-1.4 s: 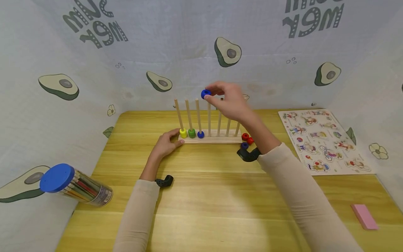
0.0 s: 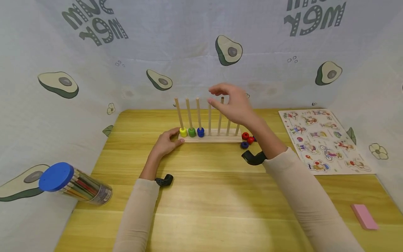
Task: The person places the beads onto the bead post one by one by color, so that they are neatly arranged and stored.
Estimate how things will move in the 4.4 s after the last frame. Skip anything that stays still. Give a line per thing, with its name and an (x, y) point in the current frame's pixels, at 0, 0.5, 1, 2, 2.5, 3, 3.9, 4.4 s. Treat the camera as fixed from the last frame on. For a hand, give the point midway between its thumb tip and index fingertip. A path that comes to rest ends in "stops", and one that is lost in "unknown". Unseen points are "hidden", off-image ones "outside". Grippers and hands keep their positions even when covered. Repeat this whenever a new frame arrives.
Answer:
dark purple bead: (244, 145) (244, 145) (244, 145) (244, 144) (245, 145) (249, 139) (233, 103) (217, 93)
right hand: (216, 96) (255, 102) (261, 128) (253, 145) (254, 147) (259, 140) (242, 103) (225, 93)

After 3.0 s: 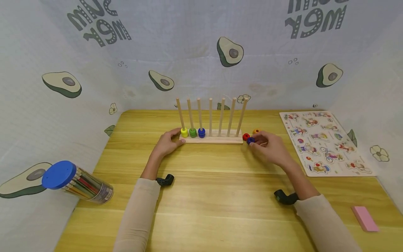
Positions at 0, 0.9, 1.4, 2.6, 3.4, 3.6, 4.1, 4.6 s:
dark purple bead: (250, 141) (234, 104) (218, 95) (211, 135) stops
right hand: (260, 142) (243, 105) (226, 95) (224, 97) (264, 111) (267, 121) (267, 133) (268, 137)

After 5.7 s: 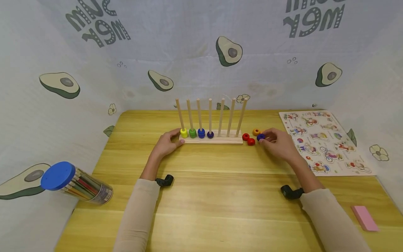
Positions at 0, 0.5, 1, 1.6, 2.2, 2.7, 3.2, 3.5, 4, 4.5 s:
dark purple bead: (261, 137) (264, 118) (248, 96) (220, 94) (211, 97) (210, 131) stops
right hand: (270, 138) (273, 118) (257, 95) (227, 93) (217, 97) (221, 97) (243, 97) (257, 105) (262, 126) (263, 135)

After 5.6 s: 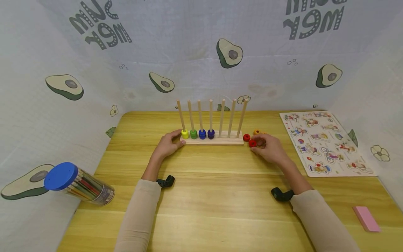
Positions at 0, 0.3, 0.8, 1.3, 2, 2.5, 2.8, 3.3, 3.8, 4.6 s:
red bead: (253, 143) (254, 141) (260, 131) (257, 110) (230, 95) (224, 97) (220, 135) stops
right hand: (260, 144) (261, 143) (267, 131) (264, 110) (237, 95) (231, 97) (232, 98) (242, 99) (261, 103) (259, 131)

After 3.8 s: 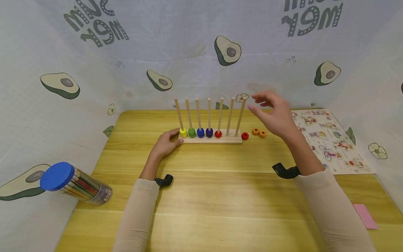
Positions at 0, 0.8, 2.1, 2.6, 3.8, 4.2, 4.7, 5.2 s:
red bead: (244, 136) (244, 136) (245, 137) (248, 134) (238, 94) (228, 95) (223, 96) (218, 131)
right hand: (259, 101) (257, 130) (253, 137) (256, 134) (246, 93) (234, 93) (230, 95) (230, 97)

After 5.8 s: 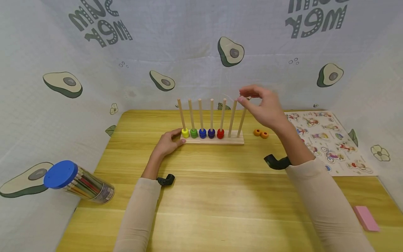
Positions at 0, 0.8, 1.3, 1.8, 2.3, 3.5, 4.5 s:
orange bead: (264, 134) (264, 134) (264, 134) (265, 134) (265, 134) (264, 105) (237, 96)
right hand: (247, 95) (273, 119) (274, 130) (273, 131) (272, 134) (272, 104) (245, 95)

